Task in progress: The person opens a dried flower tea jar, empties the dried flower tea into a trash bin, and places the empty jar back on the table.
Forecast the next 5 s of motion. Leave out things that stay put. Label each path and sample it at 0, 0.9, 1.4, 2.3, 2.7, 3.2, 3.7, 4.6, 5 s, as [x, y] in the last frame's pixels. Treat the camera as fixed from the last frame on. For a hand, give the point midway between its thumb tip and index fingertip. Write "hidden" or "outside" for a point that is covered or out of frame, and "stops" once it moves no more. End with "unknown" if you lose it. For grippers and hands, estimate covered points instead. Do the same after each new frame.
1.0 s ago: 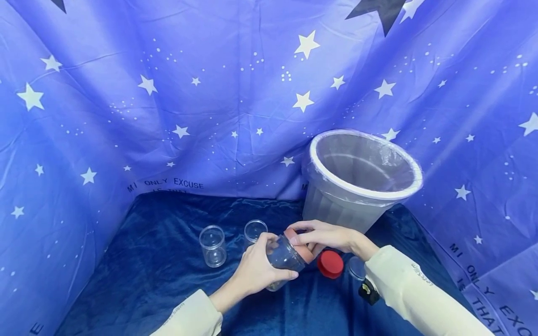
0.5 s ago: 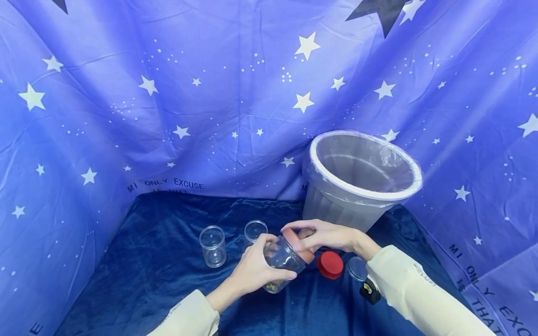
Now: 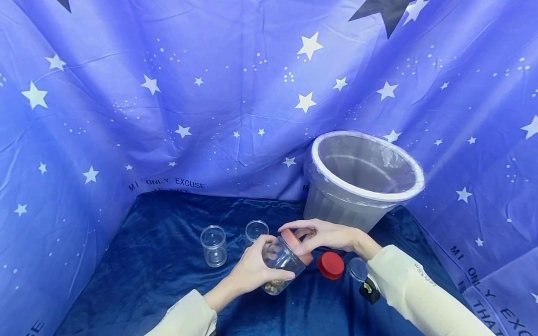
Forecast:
salmon pink jar lid: [297, 246] [298, 236] [294, 221] [293, 205] [294, 208] [292, 213] [292, 218] [294, 241] [296, 244]
right hand: [294, 242] [297, 230] [296, 213] [296, 199] [299, 203] [295, 211] [296, 217] [298, 242] [299, 245]

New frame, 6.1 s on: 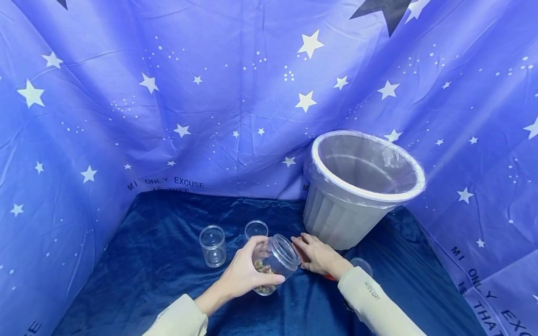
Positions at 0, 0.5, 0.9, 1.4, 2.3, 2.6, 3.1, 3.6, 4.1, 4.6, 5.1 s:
clear plastic tea jar: [273, 264] [274, 265] [275, 266] [276, 265] [276, 260] [276, 255] [271, 238] [262, 225] [261, 212] [259, 195] [266, 186]
left hand: [283, 259] [284, 258] [284, 260] [285, 259] [284, 255] [286, 251] [280, 233] [272, 221] [270, 208] [268, 194] [275, 185]
right hand: [304, 253] [304, 254] [305, 255] [306, 255] [305, 243] [305, 233] [299, 212] [301, 198] [302, 187] [308, 165] [334, 152]

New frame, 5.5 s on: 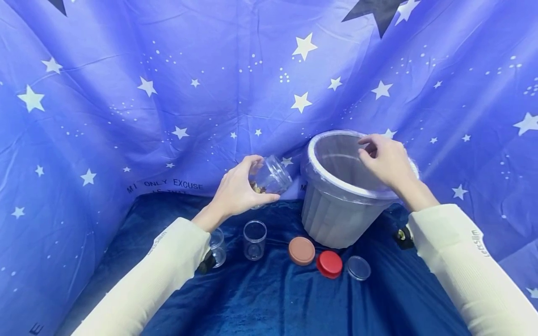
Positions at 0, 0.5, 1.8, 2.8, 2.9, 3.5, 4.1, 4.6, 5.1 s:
clear plastic tea jar: [268, 178] [274, 173] [280, 175] [304, 158] [306, 157] [315, 156] [321, 155] [327, 155] [331, 156]
left hand: [277, 177] [283, 173] [289, 175] [314, 158] [317, 157] [325, 158] [329, 156] [336, 152] [344, 153]
right hand: [368, 145] [402, 152] [420, 176] stops

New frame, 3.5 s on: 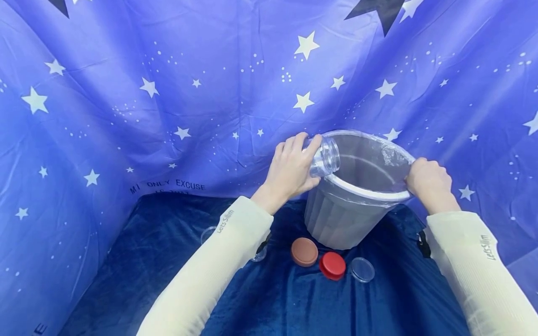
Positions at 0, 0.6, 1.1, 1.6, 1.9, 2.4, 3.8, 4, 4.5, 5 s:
clear plastic tea jar: [317, 157] [323, 156] [330, 156] [334, 157] [334, 155] [337, 154] [324, 153] [323, 153] [332, 155] [336, 154]
left hand: [328, 158] [331, 156] [339, 152] [347, 153] [353, 149] [360, 151] [333, 153] stops

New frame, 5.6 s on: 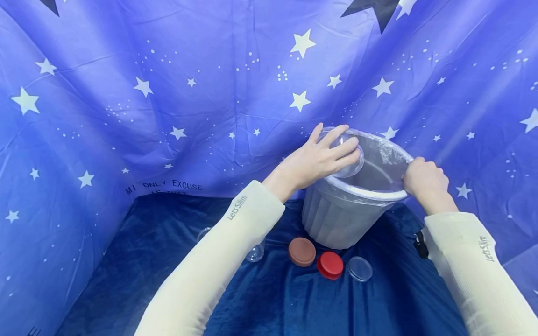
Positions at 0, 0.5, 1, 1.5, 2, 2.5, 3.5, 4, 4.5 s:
left hand: [350, 148] [343, 153] [332, 152] [335, 155] [329, 154] [327, 150] [356, 148] [358, 155] [344, 146]

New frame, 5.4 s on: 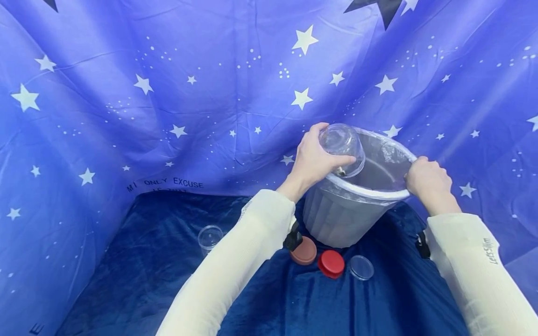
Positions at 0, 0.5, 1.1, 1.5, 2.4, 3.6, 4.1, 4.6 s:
left hand: [348, 140] [351, 142] [346, 138] [358, 141] [346, 133] [360, 149] [355, 148] [347, 151]

